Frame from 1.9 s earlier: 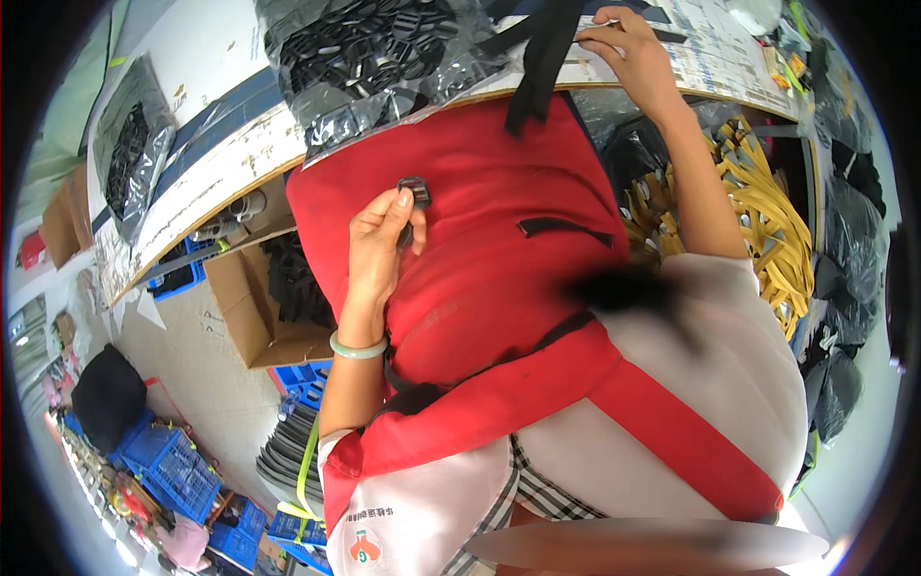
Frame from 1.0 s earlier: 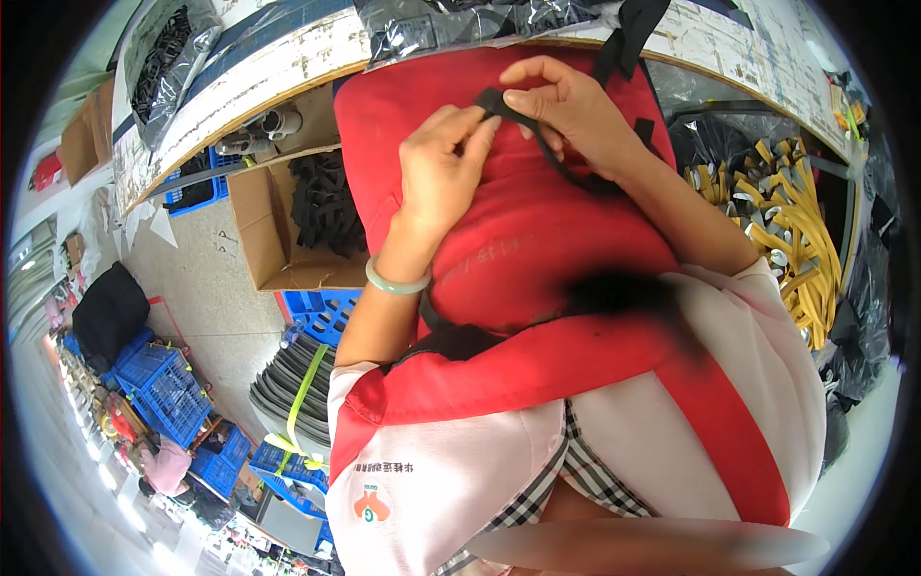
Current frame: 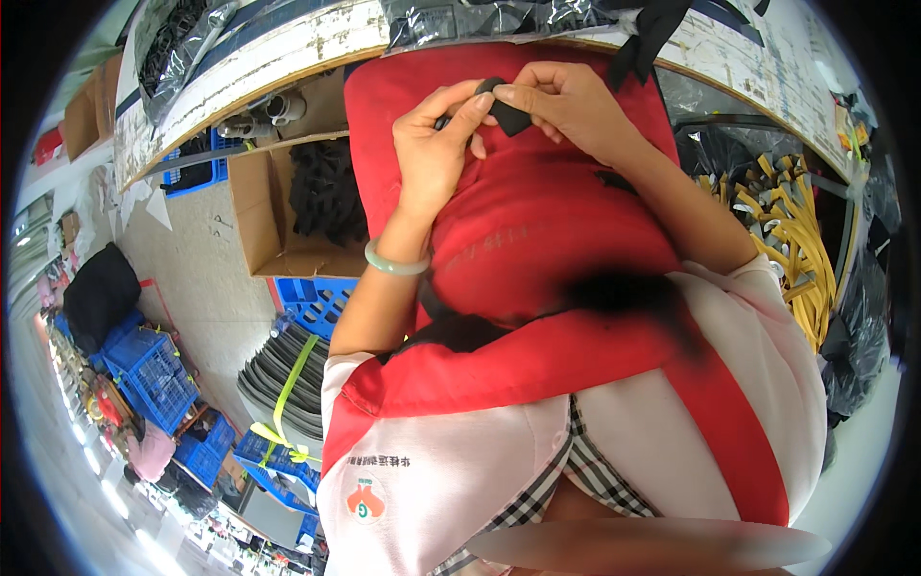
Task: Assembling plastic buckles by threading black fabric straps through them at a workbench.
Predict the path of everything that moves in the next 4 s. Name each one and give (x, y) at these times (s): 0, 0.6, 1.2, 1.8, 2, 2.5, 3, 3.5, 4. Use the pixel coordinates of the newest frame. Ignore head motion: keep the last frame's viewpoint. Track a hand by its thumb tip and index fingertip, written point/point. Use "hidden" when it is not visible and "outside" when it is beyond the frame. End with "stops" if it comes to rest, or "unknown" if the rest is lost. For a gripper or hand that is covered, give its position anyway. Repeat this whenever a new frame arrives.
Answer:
black plastic buckle: (489, 91) (250, 252) hidden hidden hidden hidden hidden hidden hidden
black fabric strap: (509, 115) (335, 198) hidden hidden hidden hidden hidden hidden hidden
black plastic buckle: hidden hidden (441, 127) (472, 121) (456, 107) (473, 110) (467, 107) stops
black fabric strap: hidden hidden (699, 12) (498, 109) (490, 99) (509, 139) (482, 118) stops
left hand: (483, 100)/(486, 87) (247, 246)/(255, 233) (425, 136)/(435, 111) (458, 118)/(478, 99) (465, 118)/(466, 101) (476, 126)/(471, 108) (456, 114)/(467, 106) (456, 110)/(458, 97) (457, 114)/(460, 103)
right hand: (503, 96)/(517, 114) (639, 47)/(633, 36) (695, 22)/(690, 16) (488, 124)/(477, 108) (486, 105)/(490, 115) (496, 100)/(491, 120) (486, 106)/(480, 111) (489, 122)/(510, 133) (482, 110)/(495, 122)

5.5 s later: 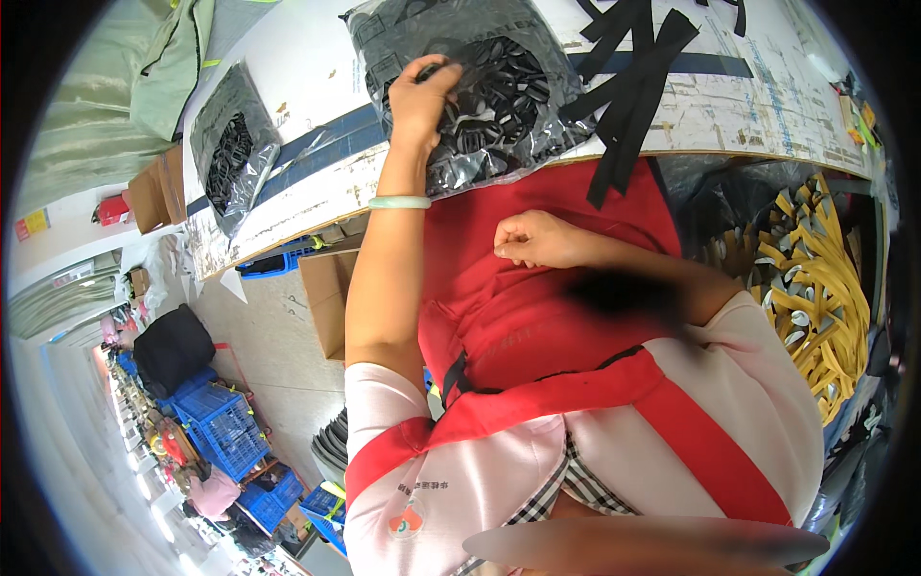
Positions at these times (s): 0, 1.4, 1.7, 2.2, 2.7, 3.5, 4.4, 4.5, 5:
handful of black plastic buckles: (436, 78) (491, 268) (489, 276) (496, 264) (489, 267) (468, 261) (471, 273) (471, 278) (335, 380)
black plastic buckle: hidden (516, 219) (510, 232) (513, 221) (499, 212) (495, 229) (491, 229) (492, 236) (337, 356)
black fabric strap: (619, 82) (619, 82) (619, 82) (614, 82) (559, 267) (554, 262) (519, 242) (521, 244) (409, 306)
left hand: (455, 72)/(448, 66) (491, 220)/(508, 230) (499, 235)/(510, 242) (498, 217)/(518, 224) (499, 229)/(505, 218) (498, 247)/(493, 228) (482, 241)/(483, 229) (487, 247)/(486, 233) (324, 346)/(325, 331)
right hand: (499, 254)/(506, 258) (538, 214)/(521, 207) (564, 211)/(550, 201) (578, 108)/(576, 95) (512, 241)/(516, 248) (514, 236)/(505, 226) (508, 249)/(530, 259) (503, 242)/(526, 253) (480, 240)/(487, 245)

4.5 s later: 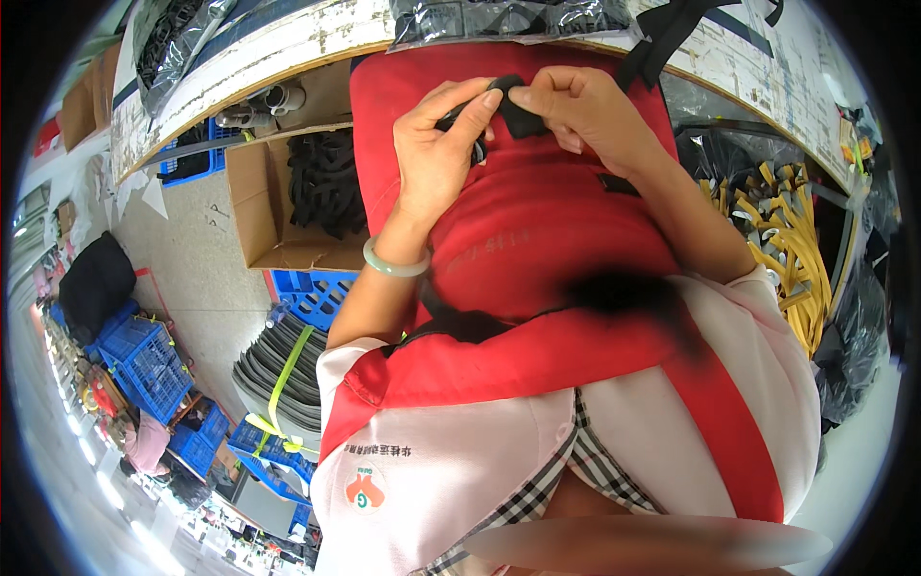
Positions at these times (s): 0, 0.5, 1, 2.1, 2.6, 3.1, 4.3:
handful of black plastic buckles: (465, 137) (260, 272) (416, 201) (460, 173) (452, 143) (458, 144) (462, 158)
black plastic buckle: (504, 89) (265, 236) hidden hidden hidden hidden hidden
black fabric strap: (524, 117) (371, 167) hidden hidden hidden hidden hidden
black plastic buckle: hidden hidden (435, 130) (475, 106) (488, 101) (484, 102) (478, 101)
black fabric strap: hidden hidden hidden (606, 70) (540, 140) (522, 130) (509, 112)
left hand: (495, 101)/(495, 86) (249, 222)/(252, 204) (424, 146)/(438, 118) (468, 112)/(479, 107) (486, 123)/(487, 105) (483, 121)/(483, 103) (477, 106)/(484, 107)
right hand: (519, 97)/(541, 119) (483, 96)/(486, 106) (453, 137)/(447, 140) (520, 144)/(496, 133) (511, 98)/(510, 121) (506, 91)/(503, 108) (525, 108)/(511, 97)

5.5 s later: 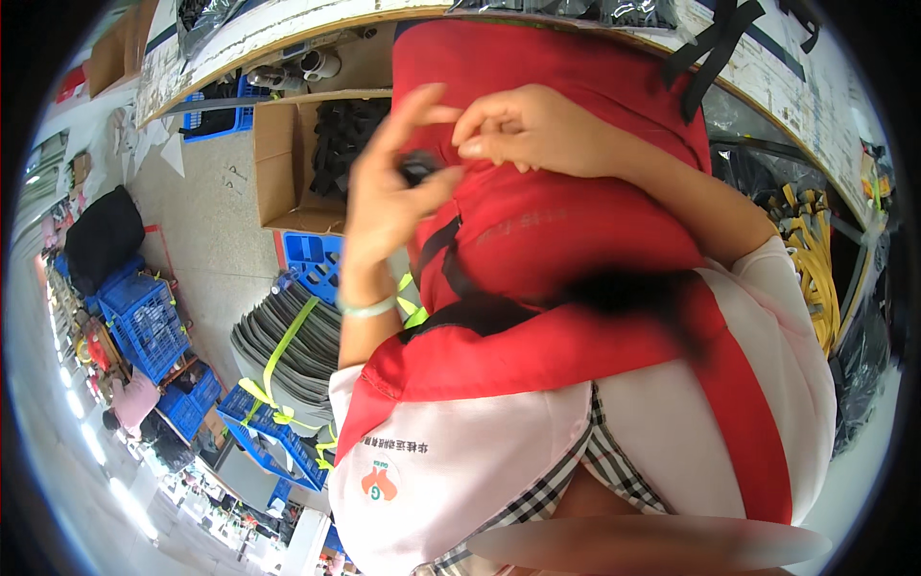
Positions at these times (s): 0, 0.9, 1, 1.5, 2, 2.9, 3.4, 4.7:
handful of black plastic buckles: (416, 170) (483, 127) (492, 125) (502, 135) (521, 137) (521, 111) (517, 110) (506, 126)
black plastic buckle: hidden (490, 84) (504, 85) (522, 92) (547, 84) (553, 78) (544, 79) (539, 92)
black fabric strap: (705, 42) (705, 42) (705, 42) (734, 48) (604, 130) (606, 132) (588, 112) (574, 120)
left hand: (445, 173)/(426, 95) (478, 81)/(503, 89) (489, 81)/(513, 91) (506, 87)/(528, 97) (544, 102)/(551, 95) (549, 94)/(548, 79) (546, 94)/(545, 79) (525, 80)/(536, 89)
right hand: (477, 147)/(475, 149) (691, 114)/(691, 97) (703, 125)/(705, 89) (643, 80)/(634, 68) (578, 98)/(574, 115) (587, 71)/(573, 84) (569, 72)/(562, 84) (560, 85)/(548, 84)

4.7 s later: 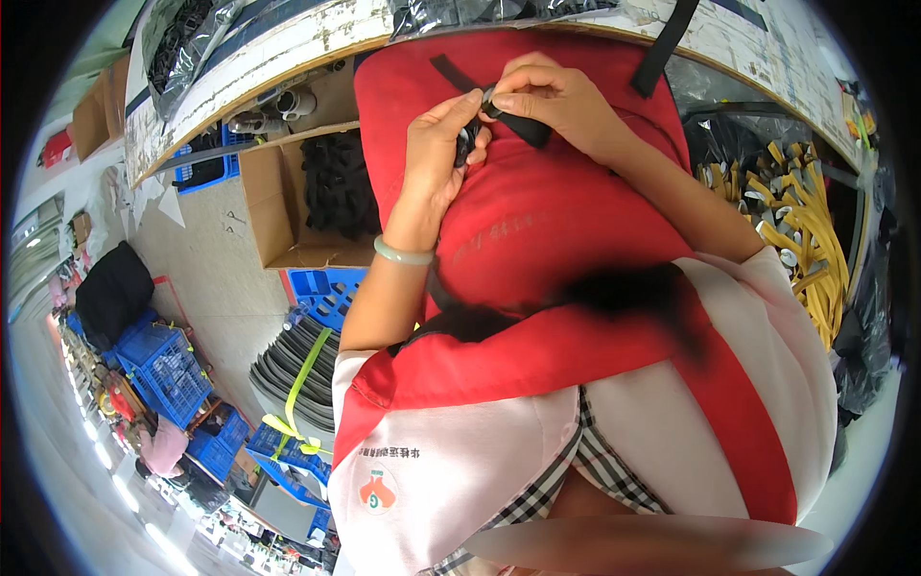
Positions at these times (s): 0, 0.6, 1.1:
black fabric strap: (521, 125) (510, 115) (485, 133)
left hand: (474, 95)/(487, 100) (482, 94)/(488, 91) (467, 117)/(473, 109)

